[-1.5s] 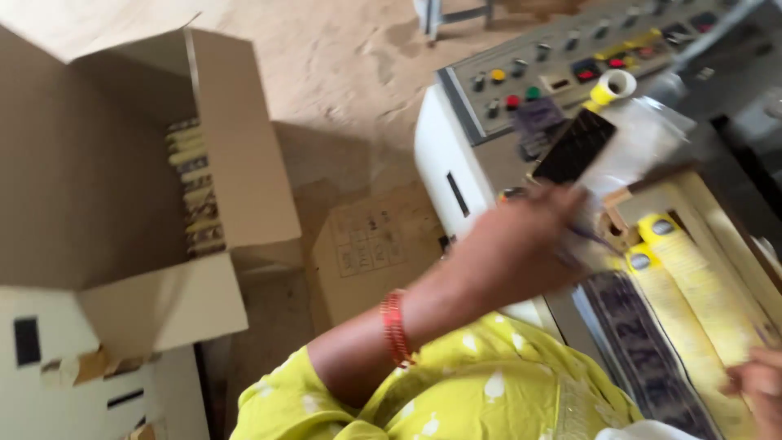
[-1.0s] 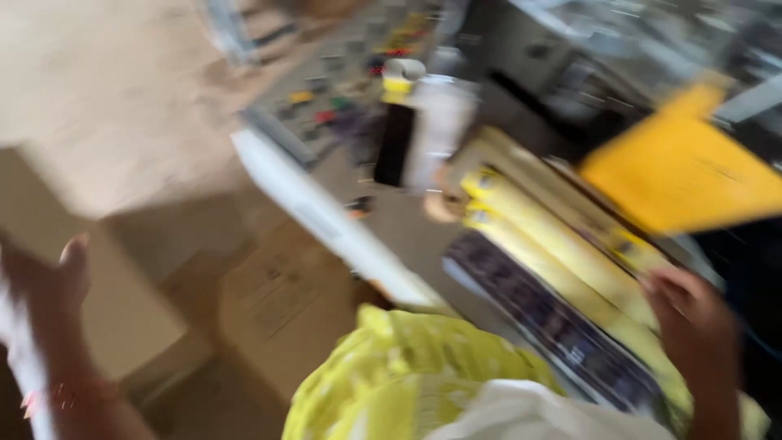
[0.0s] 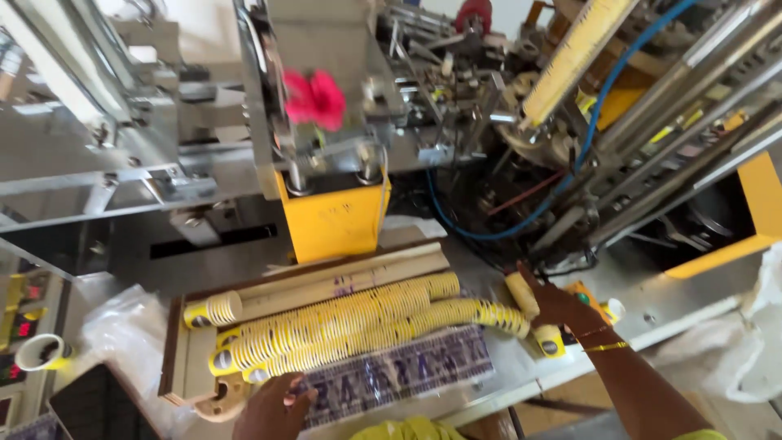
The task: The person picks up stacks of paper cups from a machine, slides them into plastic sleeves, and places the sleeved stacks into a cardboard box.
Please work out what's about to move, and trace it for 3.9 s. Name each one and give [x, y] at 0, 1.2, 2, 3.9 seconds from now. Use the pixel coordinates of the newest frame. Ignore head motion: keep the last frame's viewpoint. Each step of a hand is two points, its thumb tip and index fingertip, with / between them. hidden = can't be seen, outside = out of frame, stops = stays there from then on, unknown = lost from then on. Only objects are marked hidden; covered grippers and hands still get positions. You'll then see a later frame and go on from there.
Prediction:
yellow paper cup stack: [533, 313] [260, 310] [271, 292] [248, 294]
yellow paper cup stack: [574, 59] [574, 59] [574, 59] [546, 63]
left hand: [306, 391]/[293, 373] [259, 429]/[244, 416] [241, 336]/[228, 317] [218, 382]/[215, 375]
right hand: [532, 319]/[528, 256] [315, 281]/[309, 291] [325, 273]/[317, 282] [520, 88]/[545, 76]

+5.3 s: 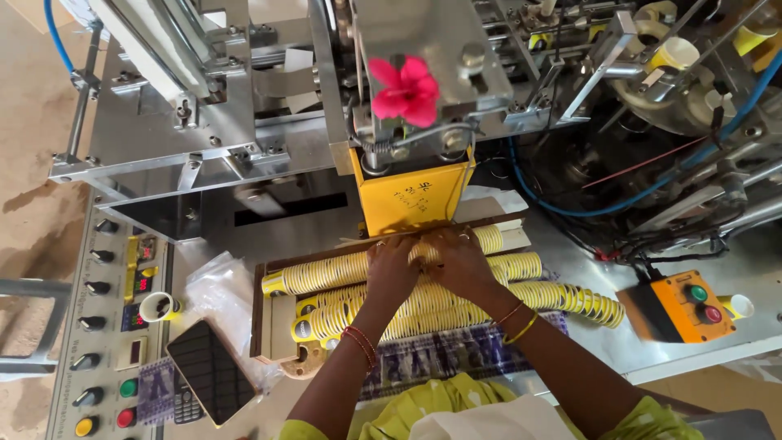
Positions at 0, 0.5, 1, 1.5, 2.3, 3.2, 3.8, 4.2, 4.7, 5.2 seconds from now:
yellow paper cup stack: [464, 243] [476, 255] stops
clear plastic sleeve with purple print: [446, 354] [446, 354] [450, 356] [454, 361] [447, 391] [468, 329] [477, 371] [436, 391] [443, 411] [444, 405]
left hand: [421, 258]/[417, 239] [406, 361]/[409, 351] [399, 394]/[399, 387] [340, 398]/[346, 390] outside [377, 404]/[377, 411] [416, 422]/[394, 409] [417, 421]/[430, 416] [430, 437]/outside [431, 424]/[433, 417]
right hand: [426, 266]/[427, 236] [490, 317]/[493, 310] [487, 381]/[493, 377] [548, 350]/[543, 335] outside/[430, 418] [586, 336]/[589, 318] [547, 363]/[546, 349] outside/[433, 423] outside/[438, 408] [447, 410]/[457, 416]

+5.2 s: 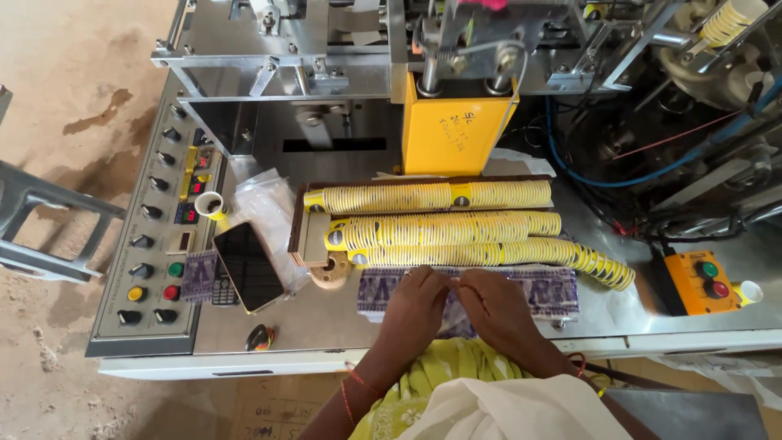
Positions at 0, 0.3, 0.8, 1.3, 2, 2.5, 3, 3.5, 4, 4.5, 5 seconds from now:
yellow paper cup stack: [379, 198] [379, 198] [379, 198] [379, 198] [379, 198] [386, 209] [440, 237] [431, 311] [405, 331] [448, 348] [434, 294]
clear plastic sleeve with purple print: [453, 313] [436, 293] [426, 276] [430, 272] [412, 271] [361, 274] [374, 263] [362, 184] [368, 303] [448, 328] [435, 291]
left hand: [448, 289]/[451, 282] [428, 268]/[434, 258] [426, 247]/[429, 238] [427, 246]/[427, 245] [380, 228]/[382, 233] [331, 218]/[328, 216] [392, 188]/[394, 182] [391, 195]/[387, 178] [448, 371]/[456, 350] [483, 382]/[497, 343] [386, 303]/[385, 300]
right hand: [462, 285]/[470, 293] [445, 288]/[449, 290] [436, 254]/[440, 266] [438, 252]/[443, 261] [439, 229]/[442, 233] [437, 210]/[446, 208] [425, 173]/[420, 131] [393, 270]/[380, 221] [480, 402]/[447, 355] [459, 348]/[451, 312] [474, 271]/[464, 263]

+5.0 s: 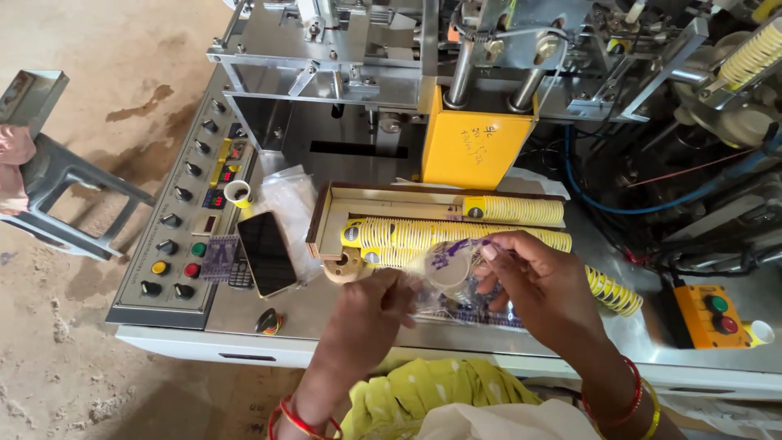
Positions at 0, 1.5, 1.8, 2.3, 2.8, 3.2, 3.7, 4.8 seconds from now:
yellow paper cup stack: [450, 275] [433, 322] [423, 328] [414, 317] [255, 365] hidden hidden hidden
yellow paper cup stack: [514, 210] [514, 210] [514, 210] [514, 210] [514, 210] [522, 215] [375, 190] [412, 189]
clear plastic sleeve with purple print: [450, 275] [434, 314] [424, 325] [416, 315] [253, 356] hidden hidden hidden
left hand: [403, 282]/[402, 281] [417, 319]/[432, 291] [423, 316]/[422, 323] [394, 276]/[390, 277] [268, 364]/[236, 329] outside [374, 249]/[361, 218] [402, 259]/[409, 248]
right hand: [488, 257]/[480, 251] [448, 299]/[439, 279] [443, 331]/[444, 321] [438, 323]/[456, 335] [480, 277]/[479, 269] [570, 218]/[585, 212] [517, 227]/[534, 209] [491, 193]/[503, 185]

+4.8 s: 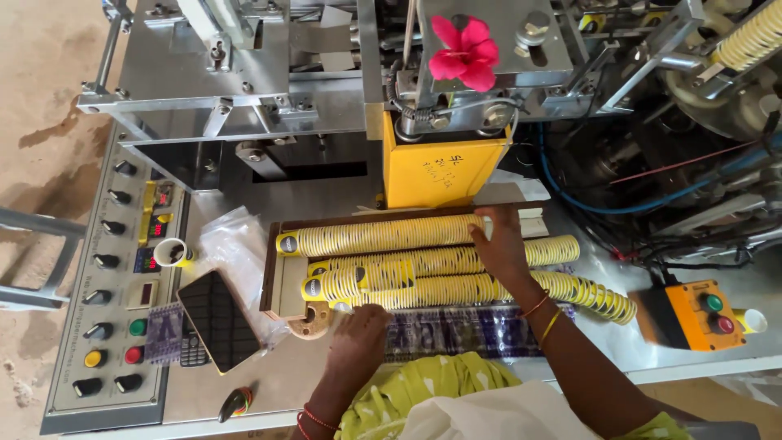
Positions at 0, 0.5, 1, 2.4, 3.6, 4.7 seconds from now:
yellow paper cup stack: [379, 235] [362, 235] [361, 242] [361, 242] [361, 242] [353, 311]
clear plastic sleeve with purple print: [458, 331] [458, 331] [448, 335] [441, 344] [423, 347] [314, 354]
short yellow paper cup stack: hidden [459, 228] [492, 236] stops
left hand: [377, 326]/[384, 312] [398, 357]/[398, 336] [397, 358]/[403, 347] [364, 348]/[364, 345] [407, 334]/[396, 317] [272, 290]/[272, 282]
right hand: [470, 227]/[481, 214] [438, 246]/[436, 220] [460, 314]/[460, 304] [496, 322]/[500, 305] [425, 329]/[429, 328] [477, 345]/[482, 321]

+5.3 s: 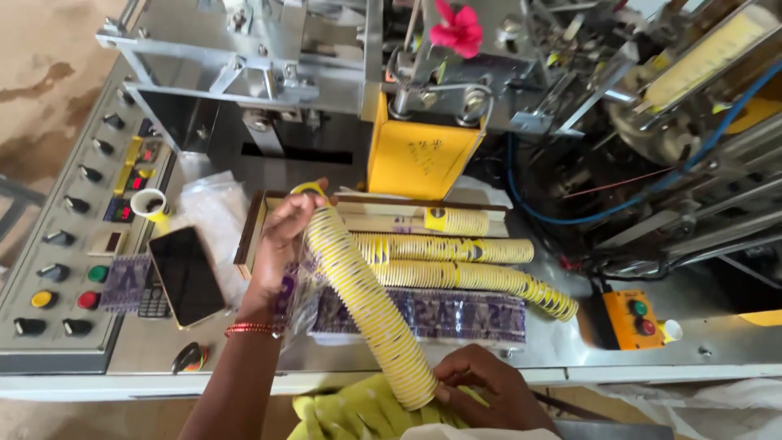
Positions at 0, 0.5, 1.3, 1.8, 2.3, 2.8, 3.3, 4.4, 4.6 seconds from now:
yellow paper cup stack: [364, 299] [364, 301] [353, 302] [338, 307] [334, 307] [335, 306] [336, 305] stops
clear plastic sleeve with purple print: [297, 291] [293, 304] [291, 312] [278, 315] [275, 314] [277, 312] [277, 315] [279, 330] [279, 334]
left hand: [307, 200]/[320, 196] [294, 207]/[310, 210] [283, 213]/[301, 214] [263, 215]/[277, 217] [260, 212]/[277, 215] [263, 210]/[280, 213] [264, 209]/[282, 212] [269, 206]/[290, 209] [272, 207]/[293, 209]
right hand: [441, 394]/[443, 372] [455, 390]/[447, 378] [453, 397]/[429, 376] [437, 388]/[415, 374] [421, 392]/[404, 368] [414, 387]/[395, 357] [406, 379]/[390, 342] [388, 371]/[370, 332] [384, 362]/[371, 322]

